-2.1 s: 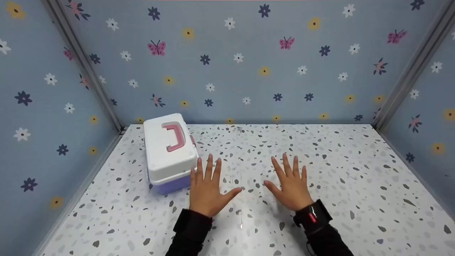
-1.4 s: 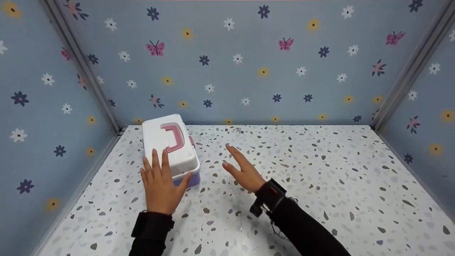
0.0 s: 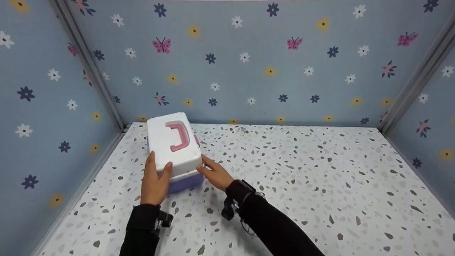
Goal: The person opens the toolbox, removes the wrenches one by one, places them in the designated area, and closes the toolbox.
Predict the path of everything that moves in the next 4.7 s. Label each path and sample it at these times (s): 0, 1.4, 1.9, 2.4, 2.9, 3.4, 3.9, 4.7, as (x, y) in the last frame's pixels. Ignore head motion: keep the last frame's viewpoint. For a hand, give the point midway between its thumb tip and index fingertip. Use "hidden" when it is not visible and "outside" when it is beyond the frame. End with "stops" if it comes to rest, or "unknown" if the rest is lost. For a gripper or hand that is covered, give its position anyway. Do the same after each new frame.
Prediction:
white and purple toolbox: (175, 152) (205, 157) (226, 161) (242, 167) (256, 174) (265, 181) stops
left hand: (156, 153) (188, 159) (208, 162) (223, 169) (234, 178) (243, 188) (244, 189) (264, 186)
right hand: (194, 156) (223, 167) (244, 177) (261, 188) (276, 199) (288, 206) (291, 205) (291, 166)

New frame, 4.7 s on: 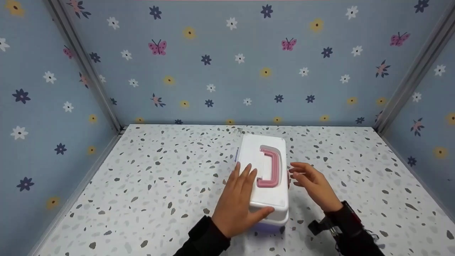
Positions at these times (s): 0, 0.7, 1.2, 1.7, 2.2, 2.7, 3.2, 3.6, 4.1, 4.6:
left hand: (259, 185) (275, 195) (275, 196) unknown
right hand: (286, 165) (281, 168) (280, 172) (279, 173) (282, 172) (285, 170) (290, 167) (291, 171) (283, 178) (279, 178)

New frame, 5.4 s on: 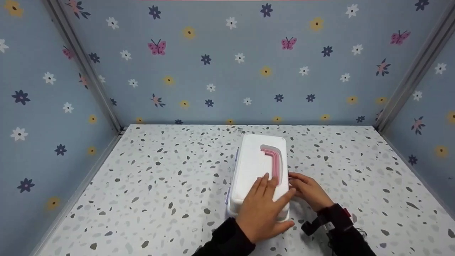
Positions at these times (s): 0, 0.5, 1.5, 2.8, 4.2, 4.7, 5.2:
white and purple toolbox: (259, 182) (259, 182) (257, 180) (243, 179) (239, 182) stops
left hand: (288, 202) (287, 205) (265, 175) (187, 163) (173, 178) (170, 188) (170, 190)

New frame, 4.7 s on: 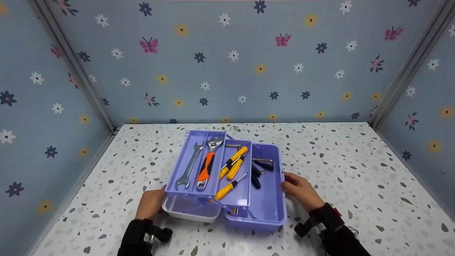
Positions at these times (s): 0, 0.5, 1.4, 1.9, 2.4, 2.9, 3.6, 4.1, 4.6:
silver open-end wrench: (191, 165) (191, 165) (191, 165) (191, 161) (192, 162) (191, 162) (180, 157) (205, 155) (244, 168)
left hand: (164, 189) (164, 191) (179, 143) (184, 165) (186, 167) (184, 168) (175, 160) (200, 155) (234, 175)

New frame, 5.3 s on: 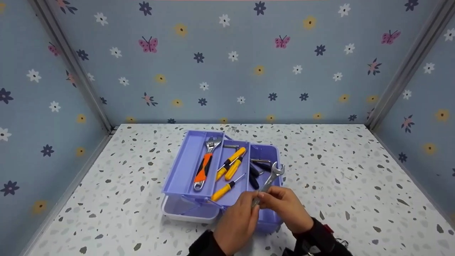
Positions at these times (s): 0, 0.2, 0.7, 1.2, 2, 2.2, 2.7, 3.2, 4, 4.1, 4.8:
silver open-end wrench: (267, 185) (268, 185) (288, 173) (305, 170) (303, 177) stops
left hand: (254, 198) (253, 196) (205, 167) (172, 162) (169, 165) stops
right hand: (251, 192) (255, 190) (278, 173) (295, 167) (298, 173) (298, 174) (298, 180) (299, 181) (295, 176) (291, 169) (272, 169)

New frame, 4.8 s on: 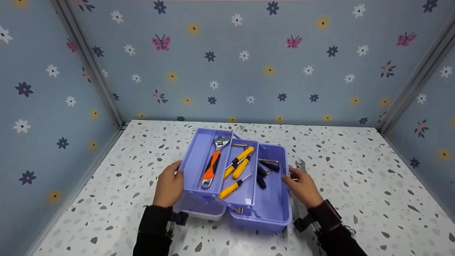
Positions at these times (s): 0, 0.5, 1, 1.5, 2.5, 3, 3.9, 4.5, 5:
orange-handled adjustable wrench: (214, 161) (214, 161) (214, 161) (215, 160) (215, 158) (213, 157) (206, 150) (245, 156) (270, 181)
left hand: (178, 162) (178, 158) (205, 140) (212, 161) (212, 166) (214, 160) (210, 147) (242, 156) (264, 184)
right hand: (280, 169) (278, 173) (277, 173) (279, 173) (279, 173) (279, 173) (279, 173) (284, 162) (265, 175)

